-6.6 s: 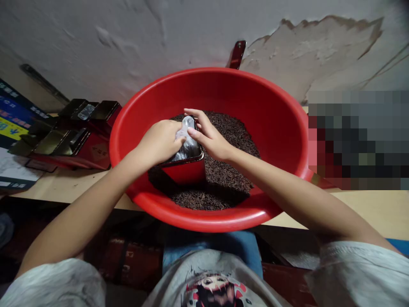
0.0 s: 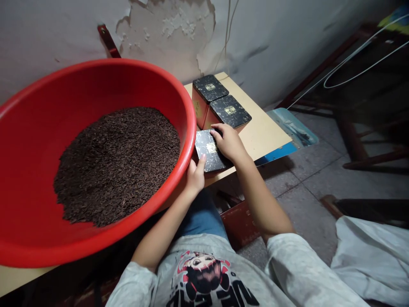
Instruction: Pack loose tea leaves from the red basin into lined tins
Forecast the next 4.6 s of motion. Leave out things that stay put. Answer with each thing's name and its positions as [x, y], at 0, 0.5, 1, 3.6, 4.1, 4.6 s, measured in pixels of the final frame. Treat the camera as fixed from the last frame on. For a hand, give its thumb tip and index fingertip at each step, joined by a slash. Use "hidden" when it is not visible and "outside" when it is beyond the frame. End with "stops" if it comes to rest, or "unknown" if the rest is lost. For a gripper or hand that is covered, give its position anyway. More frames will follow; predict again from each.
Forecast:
red tea tin: [211, 169] [211, 165] [214, 166] hidden [236, 98] [236, 98]
black tin lid with gold emblem: [212, 150] [211, 152] [213, 150] hidden [231, 84] [231, 84]
left hand: [204, 154]/[195, 143] [201, 149]/[194, 142] [200, 139]/[201, 134] unknown
right hand: [211, 131]/[208, 127] [210, 130]/[206, 135] [211, 126]/[206, 131] unknown

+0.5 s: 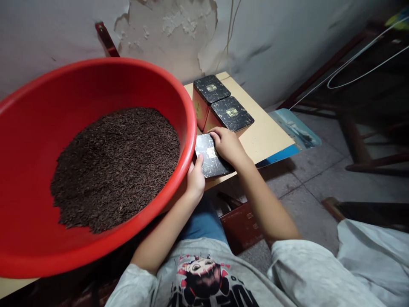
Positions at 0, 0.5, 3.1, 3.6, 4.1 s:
red tea tin: [212, 169] [215, 170] hidden [239, 99] [239, 99]
black tin lid with gold emblem: [212, 155] [214, 154] hidden [233, 85] [233, 85]
left hand: [201, 152]/[194, 144] [200, 142]/[201, 137] unknown

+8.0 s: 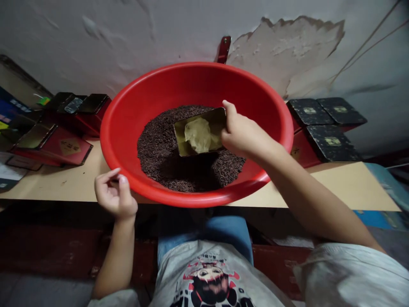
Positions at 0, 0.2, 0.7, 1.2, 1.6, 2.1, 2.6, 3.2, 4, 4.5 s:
red tea tin: [201, 133] [206, 141] [212, 142] [215, 149] [217, 153] [217, 151] [221, 151] [231, 140] [226, 147] [225, 142]
clear plastic liner bag: [199, 135] [200, 139] [218, 144] [215, 154] [213, 172] [210, 162] [218, 153] [230, 144] [223, 148] [225, 139]
left hand: [123, 181]/[118, 173] [188, 162]/[197, 152] [206, 154]/[213, 145] [196, 181]/[200, 186] [206, 192]/[194, 195] [194, 164]/[192, 144] [206, 170]/[206, 131] [212, 142]/[212, 122] [208, 118]/[201, 129] [203, 115]/[201, 125]
right hand: [220, 129]/[222, 103] [221, 141]/[224, 120] [231, 133]/[234, 128] [239, 134]/[233, 135] [240, 169]/[242, 170] [244, 175]/[225, 169] [231, 153]/[243, 151] [254, 149]/[254, 133] [247, 130]/[247, 134] [249, 118]/[250, 123]

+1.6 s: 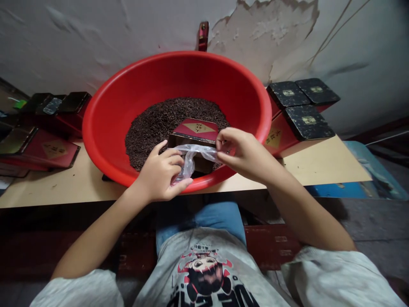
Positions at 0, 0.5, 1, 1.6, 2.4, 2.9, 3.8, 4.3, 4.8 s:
red tea tin: [195, 139] [198, 138] [202, 138] [210, 126] [205, 133] [207, 129] [207, 117] [202, 107] [208, 108]
clear plastic liner bag: [194, 158] [192, 150] [200, 140] [210, 130] [203, 134] [207, 126] [207, 115] [202, 104] [208, 105]
left hand: [188, 177]/[178, 182] [178, 153]/[174, 133] [191, 158]/[187, 120] [193, 130]/[190, 110] [186, 106]/[180, 117] [184, 105]/[182, 114] [196, 134]/[188, 132] [190, 130]/[182, 138] [193, 132]/[188, 138]
right hand: [218, 152]/[219, 153] [224, 158]/[207, 155] [211, 138]/[222, 136] [233, 132]/[231, 118] [223, 114]/[225, 118] [228, 103]/[228, 108] [217, 138]/[216, 124] [227, 112]/[228, 117] [228, 93]/[236, 99]

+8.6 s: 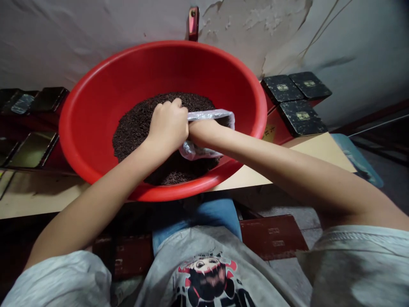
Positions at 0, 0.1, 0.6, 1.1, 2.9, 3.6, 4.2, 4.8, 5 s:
red tea tin: [208, 135] [207, 116] [168, 97] [165, 100] [131, 137] stops
clear plastic liner bag: [210, 132] [208, 113] [175, 105] [174, 113] [155, 125] stops
left hand: [183, 118]/[183, 119] [172, 101]/[175, 103] [153, 103]/[156, 95] [157, 113]/[154, 98] [149, 144]/[142, 142] [151, 140]/[143, 142] stops
right hand: [188, 131]/[183, 132] [181, 116]/[175, 119] [158, 146]/[160, 138] [172, 173]/[167, 150] [174, 126]/[172, 128] [170, 132]/[169, 139] [187, 136]/[198, 136] unknown

